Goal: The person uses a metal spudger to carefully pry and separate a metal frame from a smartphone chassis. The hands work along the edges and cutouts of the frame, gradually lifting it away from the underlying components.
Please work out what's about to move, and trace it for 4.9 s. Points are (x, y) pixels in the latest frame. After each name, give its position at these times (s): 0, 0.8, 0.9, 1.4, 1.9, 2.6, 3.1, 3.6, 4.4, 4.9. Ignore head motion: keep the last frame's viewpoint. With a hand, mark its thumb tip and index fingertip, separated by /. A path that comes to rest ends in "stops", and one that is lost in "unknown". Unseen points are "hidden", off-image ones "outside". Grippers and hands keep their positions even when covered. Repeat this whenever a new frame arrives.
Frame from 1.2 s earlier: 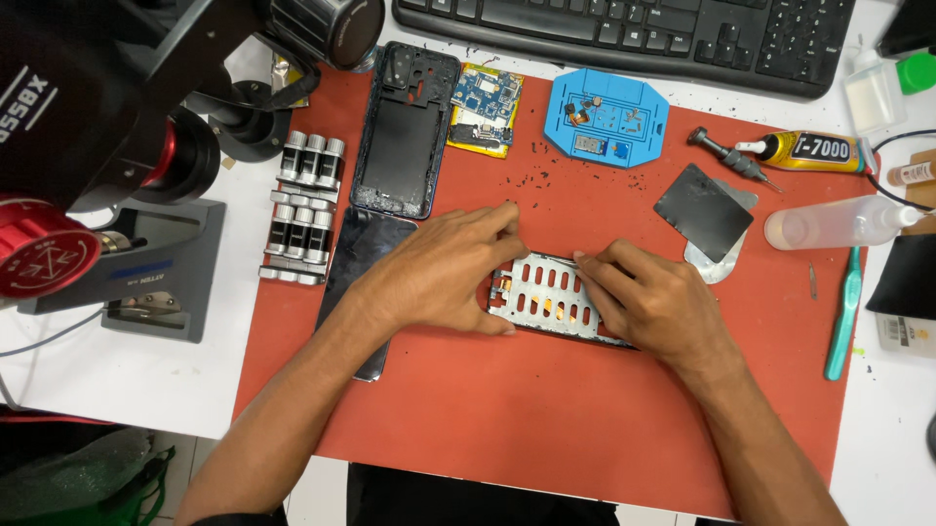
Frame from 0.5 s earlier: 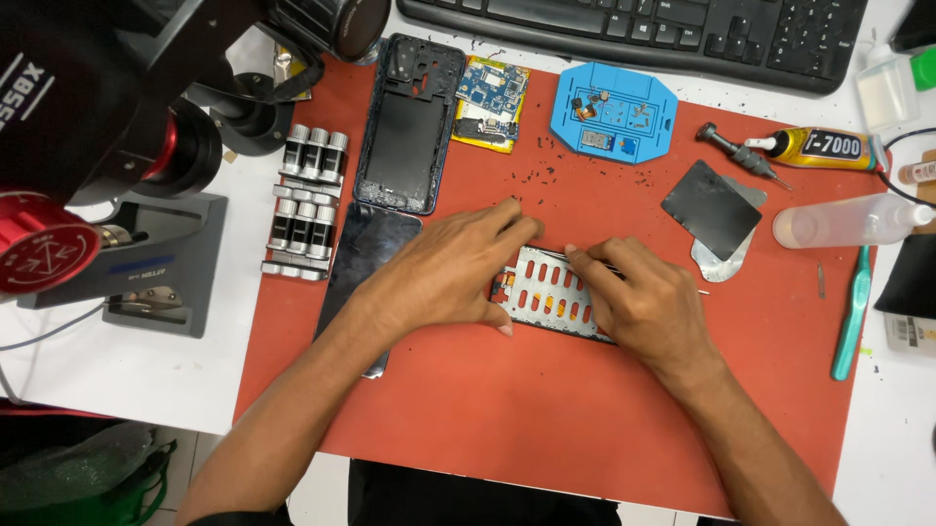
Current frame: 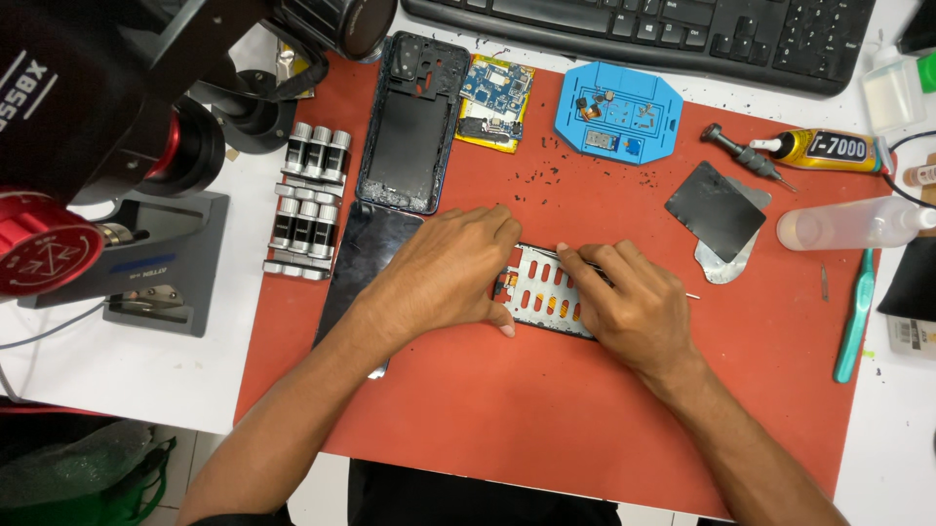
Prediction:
right hand: (584, 260)/(566, 261) (586, 257)/(551, 257) (583, 254)/(547, 256) (569, 250)/(566, 241) (571, 247)/(573, 240) (579, 253)/(574, 257) (575, 257)/(585, 265) (585, 253)/(582, 265) (595, 242)/(601, 260) (595, 245)/(606, 261)

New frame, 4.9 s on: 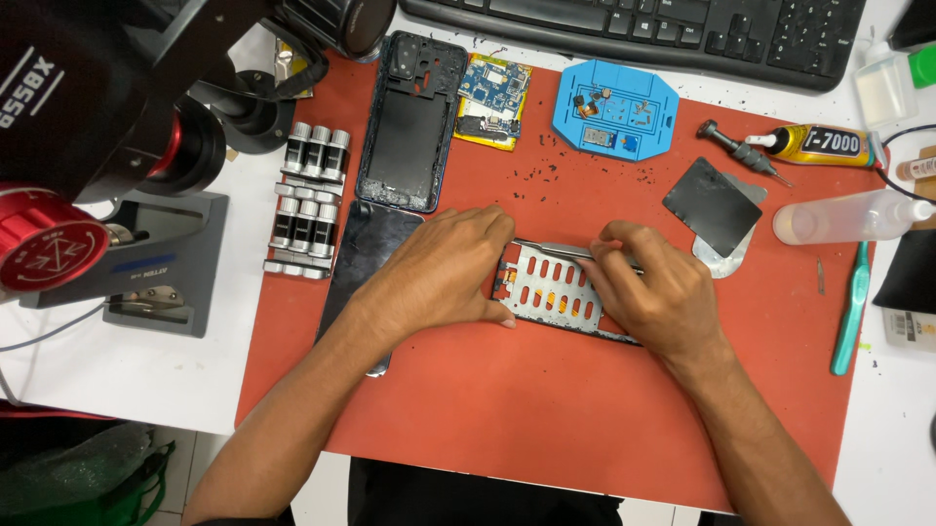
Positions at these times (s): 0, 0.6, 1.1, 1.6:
right hand: (596, 242)/(608, 258) (585, 241)/(595, 246) (582, 242)/(596, 240) (572, 249)/(588, 236)

